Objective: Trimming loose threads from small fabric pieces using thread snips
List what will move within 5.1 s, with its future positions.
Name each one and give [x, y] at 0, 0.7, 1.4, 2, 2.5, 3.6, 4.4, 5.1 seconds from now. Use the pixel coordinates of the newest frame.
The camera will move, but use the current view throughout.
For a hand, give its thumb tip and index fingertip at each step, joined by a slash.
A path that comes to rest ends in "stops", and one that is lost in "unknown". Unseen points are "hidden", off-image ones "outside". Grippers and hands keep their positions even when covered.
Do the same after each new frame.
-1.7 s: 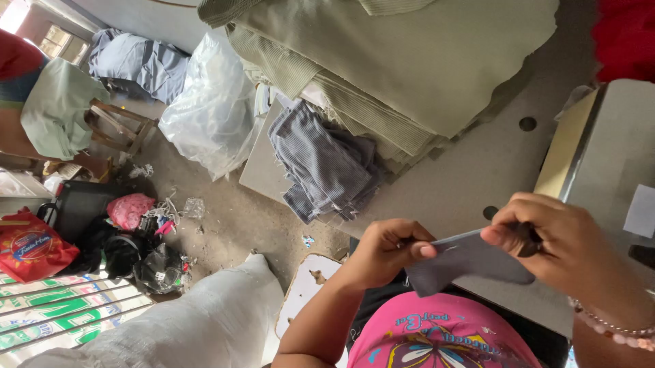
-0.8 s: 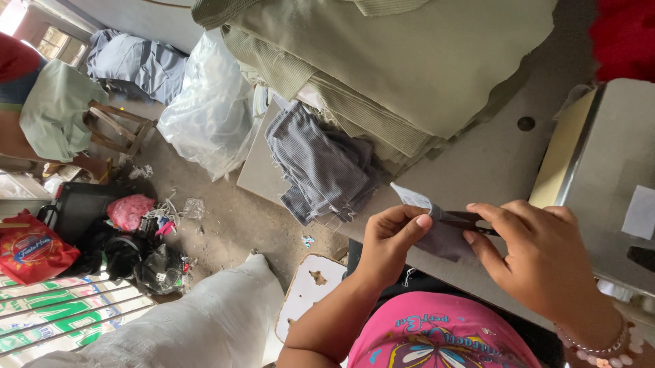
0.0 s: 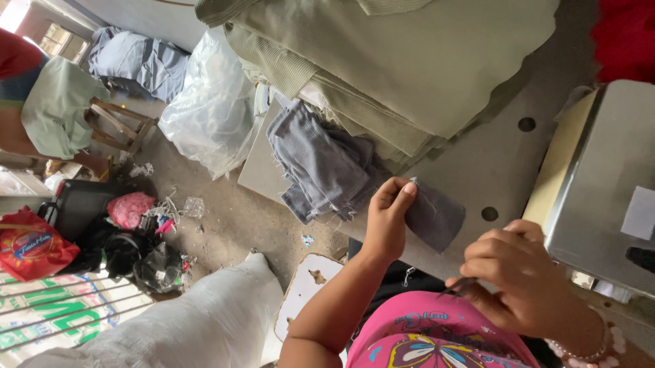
gray ribbed fabric piece: [434, 215] [443, 231] [446, 233] [444, 217] [445, 214] [446, 223] [452, 234] [462, 250]
dark metal thread snips: [461, 285] [498, 237] [496, 227] [470, 220] [469, 219] [470, 219] [467, 229] [484, 248]
left hand: [413, 185]/[412, 197] [440, 215]/[437, 225] [436, 217]/[438, 224] [429, 218]/[430, 206] [430, 215]/[431, 204] [429, 205]/[415, 190] [435, 209]/[419, 195] [448, 219]/[435, 210]
right hand: [458, 284]/[459, 274] [468, 231]/[463, 241] [468, 242]/[485, 198] [472, 233]/[479, 212] [471, 229]/[477, 210] [468, 228]/[474, 209] [463, 234]/[475, 226] [483, 248]/[491, 242]

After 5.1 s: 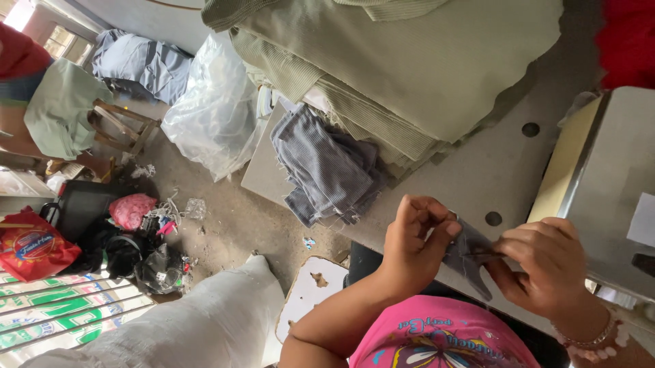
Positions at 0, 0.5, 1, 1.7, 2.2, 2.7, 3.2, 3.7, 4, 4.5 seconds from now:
gray ribbed fabric piece: [466, 256] [449, 223] [453, 223] [457, 248] [465, 264] [448, 259] [464, 281] [467, 293] [425, 283] [422, 278]
dark metal thread snips: [487, 254] [477, 251] [491, 227] [521, 236] [561, 238] [489, 262] [520, 219] [536, 232] [503, 241] [465, 253]
left hand: [452, 225]/[438, 215] [436, 214]/[419, 202] [437, 230]/[427, 204] [448, 241]/[439, 210] [453, 247]/[451, 205] [436, 238]/[428, 199] [448, 254]/[447, 204] [449, 267]/[446, 197] [416, 264]/[415, 190] [399, 254]/[392, 190]
right hand: [486, 253]/[495, 248] [452, 244]/[456, 230] [461, 230]/[459, 239] [485, 241]/[484, 253] [517, 233]/[514, 243] [475, 264]/[465, 260] [490, 250]/[483, 257] [508, 270]/[501, 276] [612, 245]/[605, 259] [441, 263]/[442, 263]

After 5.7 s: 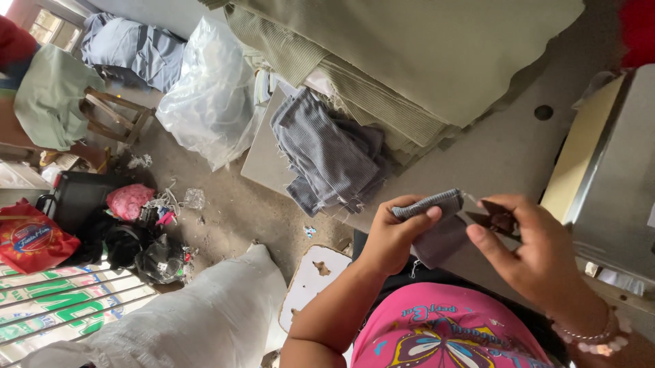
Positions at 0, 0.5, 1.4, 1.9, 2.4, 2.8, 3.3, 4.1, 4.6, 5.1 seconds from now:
gray ribbed fabric piece: [438, 227] [435, 222] [444, 222] [446, 214] [448, 225] [436, 217] [434, 216] [435, 215] [437, 230] [432, 221]
dark metal thread snips: [493, 220] [482, 219] [489, 231] [528, 286] [515, 211] [483, 219] [482, 217] [480, 219] [480, 223] [505, 243]
left hand: [437, 212]/[440, 210] [439, 215]/[440, 212] [452, 230]/[450, 231] [443, 200]/[429, 205] [456, 226]/[453, 224] [443, 213]/[440, 216] [443, 216]/[436, 216] [445, 218]/[434, 221] [444, 215]/[437, 223] [437, 207]/[425, 213]
right hand: [475, 230]/[482, 206] [465, 226]/[479, 207] [465, 240]/[479, 227] [502, 280]/[532, 271] [481, 213]/[481, 208] [468, 227]/[481, 209] [467, 224]/[478, 207] [465, 227]/[477, 209] [463, 233]/[472, 211] [476, 244]/[494, 234]

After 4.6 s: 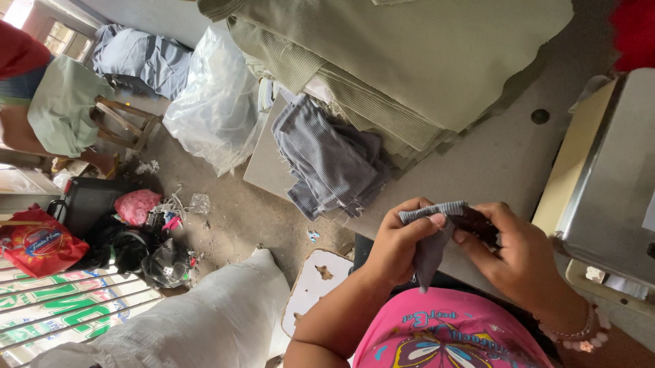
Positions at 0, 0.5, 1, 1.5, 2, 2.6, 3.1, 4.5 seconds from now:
gray ribbed fabric piece: [434, 233] [429, 225] [432, 218] [431, 218] [433, 225] [436, 220] [438, 229] [440, 232]
dark metal thread snips: [477, 227] [501, 246] [475, 222] [472, 220] [475, 224] [473, 222] [477, 226] [476, 221]
left hand: [441, 219]/[434, 226] [434, 211]/[423, 217] [446, 222]/[431, 221] [446, 223]/[436, 221] [436, 220]/[432, 222] [439, 225]/[434, 225] [450, 230]/[444, 223] [440, 220]/[438, 219]
right hand: [461, 236]/[469, 214] [472, 247]/[489, 237] [457, 228]/[472, 212] [460, 227]/[472, 212] [460, 231]/[476, 216] [460, 230]/[472, 214] [464, 233]/[473, 219] [463, 230]/[480, 217]

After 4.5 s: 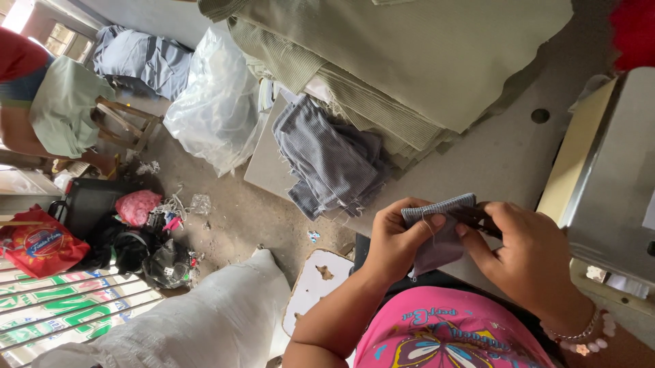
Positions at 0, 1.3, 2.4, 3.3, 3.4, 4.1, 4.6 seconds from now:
gray ribbed fabric piece: [440, 231] [445, 227] [445, 225] [449, 229] [453, 233] [457, 258] [455, 234]
dark metal thread snips: [477, 220] [499, 225] [480, 227] [480, 231] [484, 227] [539, 212] [532, 218]
left hand: [441, 219]/[439, 218] [441, 217]/[438, 220] [448, 224]/[451, 222] [444, 227]/[451, 211] [444, 229]/[452, 216] [460, 243]/[453, 240] [445, 223]/[440, 228]
right hand: [464, 228]/[480, 216] [472, 232]/[486, 213] [457, 240]/[468, 232] [464, 226]/[466, 208] [471, 224]/[470, 216] [507, 237]/[500, 235] [495, 211]/[498, 183]

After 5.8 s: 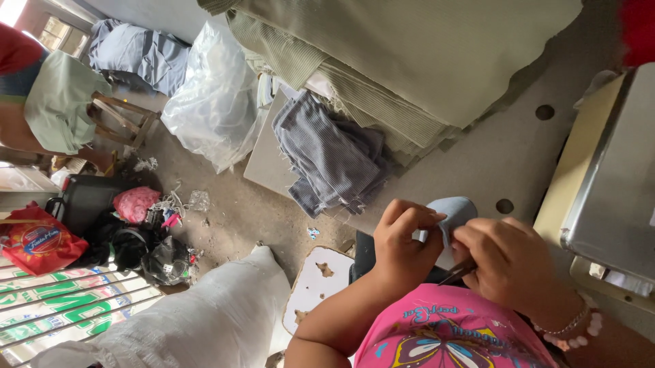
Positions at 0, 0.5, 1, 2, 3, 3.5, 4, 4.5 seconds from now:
gray ribbed fabric piece: [448, 223] [431, 207] [503, 175] stops
gray ribbed fabric piece: hidden hidden hidden [436, 239] [445, 243] [453, 244] [452, 238] [453, 238]
dark metal thread snips: [458, 272] hidden hidden [505, 265] [479, 231] [491, 242] [479, 233] [480, 236]
left hand: [432, 224]/[440, 221] [405, 205]/[412, 199] [437, 174]/[425, 146] [410, 223]/[410, 220] [441, 225]/[441, 233] [447, 230]/[449, 238] [442, 234]/[441, 237] [443, 231]/[442, 238]

